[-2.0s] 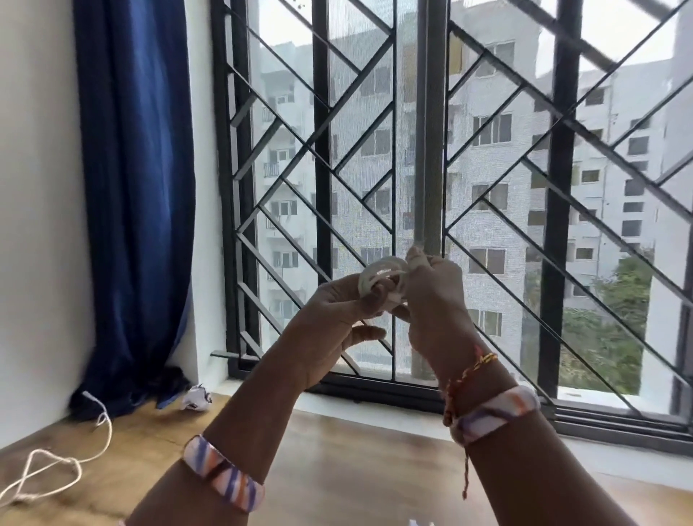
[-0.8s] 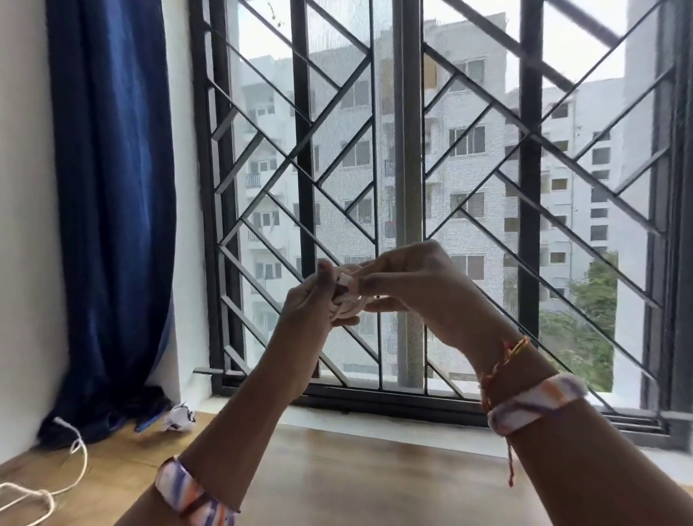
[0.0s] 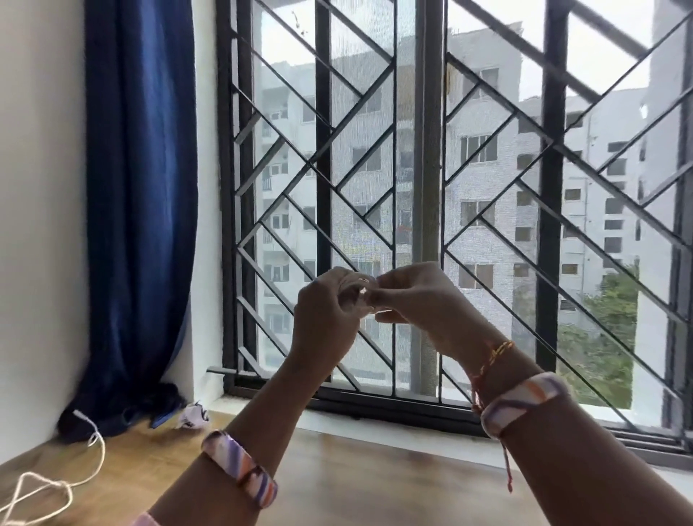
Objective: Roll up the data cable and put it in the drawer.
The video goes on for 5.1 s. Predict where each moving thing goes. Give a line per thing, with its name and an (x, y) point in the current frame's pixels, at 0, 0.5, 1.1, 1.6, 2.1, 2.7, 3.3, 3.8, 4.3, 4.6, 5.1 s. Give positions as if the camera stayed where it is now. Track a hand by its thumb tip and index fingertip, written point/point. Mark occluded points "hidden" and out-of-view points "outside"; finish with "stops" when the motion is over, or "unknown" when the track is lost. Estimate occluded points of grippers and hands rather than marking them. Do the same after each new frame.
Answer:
white data cable: (357, 294) (357, 287) (246, 377) outside outside outside stops
white data cable: (54, 484) (54, 484) (54, 484) (54, 484) (54, 484) (54, 484) (54, 484) (54, 484) outside outside outside
left hand: (365, 291)/(363, 274) (367, 294)/(379, 272) (234, 391)/(253, 377) outside outside outside outside outside outside outside outside
right hand: (359, 301)/(364, 300) (357, 281)/(367, 294) (246, 397)/(245, 380) outside outside outside outside outside outside outside outside

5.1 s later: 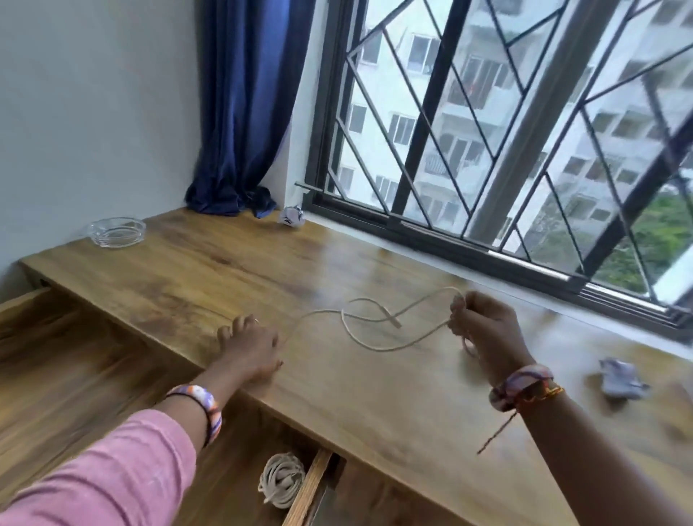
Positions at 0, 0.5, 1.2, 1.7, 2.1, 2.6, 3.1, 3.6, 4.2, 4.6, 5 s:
white data cable: (374, 321) (549, 186) (515, 182) (604, 210) (616, 251) outside (602, 182) (616, 177) (547, 173) (603, 177) (569, 120)
left hand: (283, 354)/(277, 337) (434, 143)/(434, 159) (592, 33)/(607, 45) outside (679, 105)/(665, 109) outside (613, 63)/(637, 61) (653, 164)/(638, 201) (545, 88)/(544, 107) (668, 159)/(643, 196) (591, 57)/(612, 63)
right hand: (452, 313)/(449, 310) outside (529, 237)/(535, 246) (669, 109)/(639, 122) (669, 160)/(655, 173) outside/(691, 159) (629, 196)/(625, 210) (677, 166)/(658, 184) (640, 198)/(625, 228) outside (622, 181)/(638, 214)

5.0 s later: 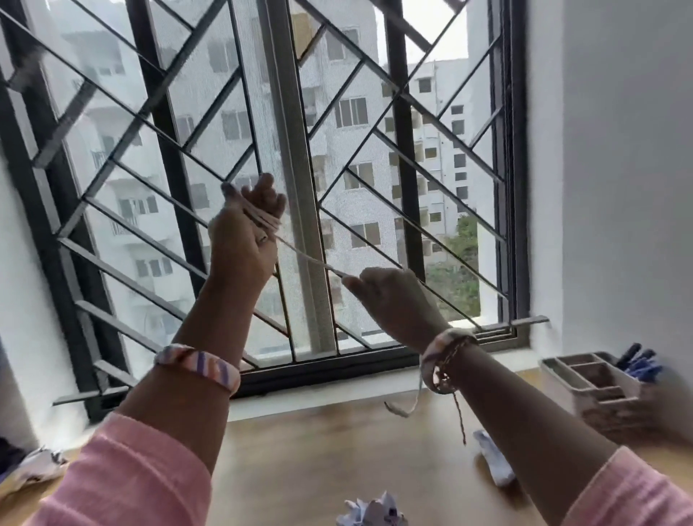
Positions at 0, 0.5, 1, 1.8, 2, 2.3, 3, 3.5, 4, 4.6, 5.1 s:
white data cable: (276, 233) (326, 297) (322, 241) (335, 322) (337, 295) (324, 272) (308, 269) (316, 258) (340, 271) (295, 263) (325, 290)
left hand: (237, 181)/(252, 182) (335, 273)/(344, 310) (305, 187)/(332, 203) (353, 290)/(358, 347) (331, 250)/(350, 284) (311, 231)/(333, 255) (302, 210)/(321, 229) (289, 214)/(314, 240) (322, 222)/(355, 255) (263, 223)/(309, 245) (283, 239)/(342, 269)
right hand: (343, 277)/(373, 304) (345, 255)/(366, 255) (347, 271)/(353, 296) (365, 274)/(373, 270) (350, 283)/(366, 307) (324, 307)/(321, 322) (333, 299)/(328, 298) (393, 246)/(382, 247) (404, 231)/(394, 234) (308, 292)/(295, 274) (342, 271)/(325, 273)

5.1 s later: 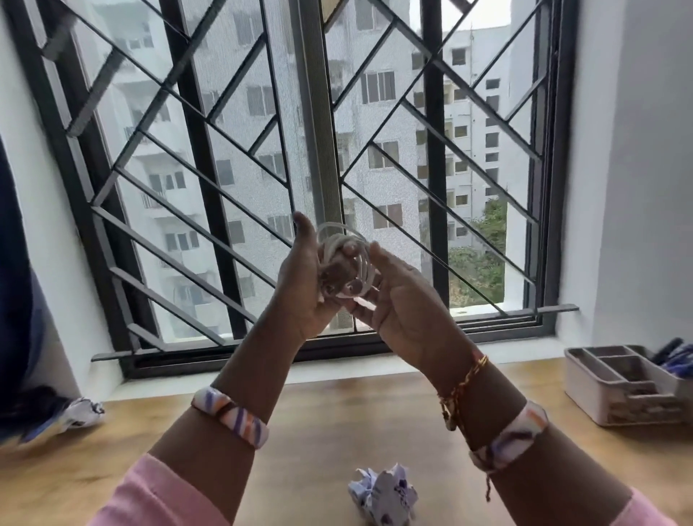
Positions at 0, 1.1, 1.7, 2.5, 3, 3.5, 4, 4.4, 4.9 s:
white data cable: (344, 264) (354, 285) (348, 260) (347, 292) (338, 274) (370, 278) (370, 284) (375, 249) (360, 260)
left hand: (304, 210)/(363, 243) (350, 274)/(355, 279) (320, 240)/(326, 233) (330, 264)/(335, 272) (321, 263)/(317, 245) (373, 267)/(370, 298) (367, 293)/(373, 283) (369, 245)/(404, 239) (365, 257)/(358, 251)
right hand: (363, 245)/(345, 246) (359, 261)/(341, 257) (343, 262)/(351, 275) (338, 290)/(324, 271) (349, 264)/(334, 262) (404, 234)/(389, 243) (395, 229)/(380, 246) (392, 220)/(376, 221) (391, 208)/(374, 225)

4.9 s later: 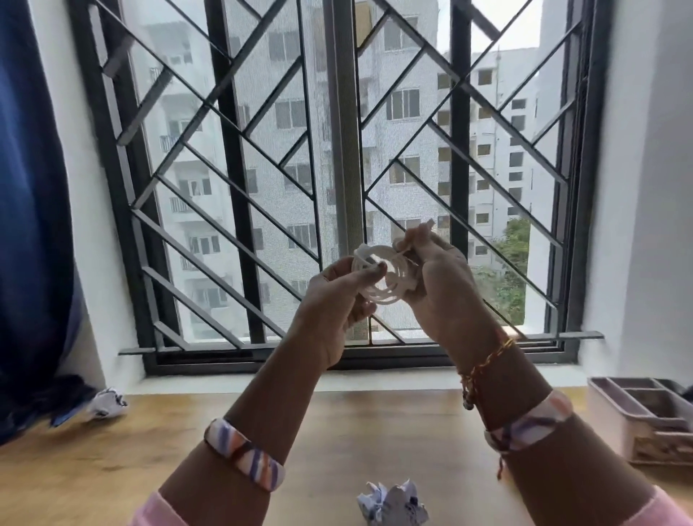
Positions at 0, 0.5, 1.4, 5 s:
white data cable: (383, 273) (382, 269) (411, 289) (477, 269)
left hand: (388, 271)/(382, 265) (390, 273)/(393, 261) (427, 294)/(427, 290) (493, 260)/(469, 301)
right hand: (416, 225)/(399, 241) (408, 212)/(391, 231) (385, 261)/(388, 272) (501, 215)/(491, 244)

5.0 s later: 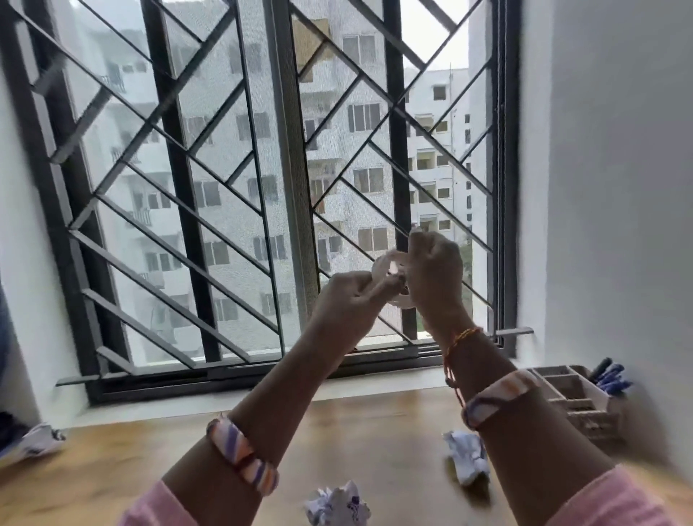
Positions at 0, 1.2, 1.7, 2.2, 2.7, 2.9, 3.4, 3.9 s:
white data cable: (392, 279) (355, 261) (360, 279) (348, 291) (340, 291) (339, 289) (310, 302) (303, 309)
left hand: (402, 271)/(381, 308) (346, 251)/(348, 258) (362, 294)/(368, 287) (350, 309)/(370, 293) (349, 291)/(358, 292) (343, 292)/(348, 297) (297, 296)/(299, 300) (296, 303)/(297, 308)
right hand: (415, 230)/(406, 256) (354, 275)/(351, 269) (367, 278)/(362, 290) (340, 287)/(335, 303) (343, 290)/(340, 297) (347, 288)/(341, 292) (332, 323)/(313, 314) (314, 324)/(310, 314)

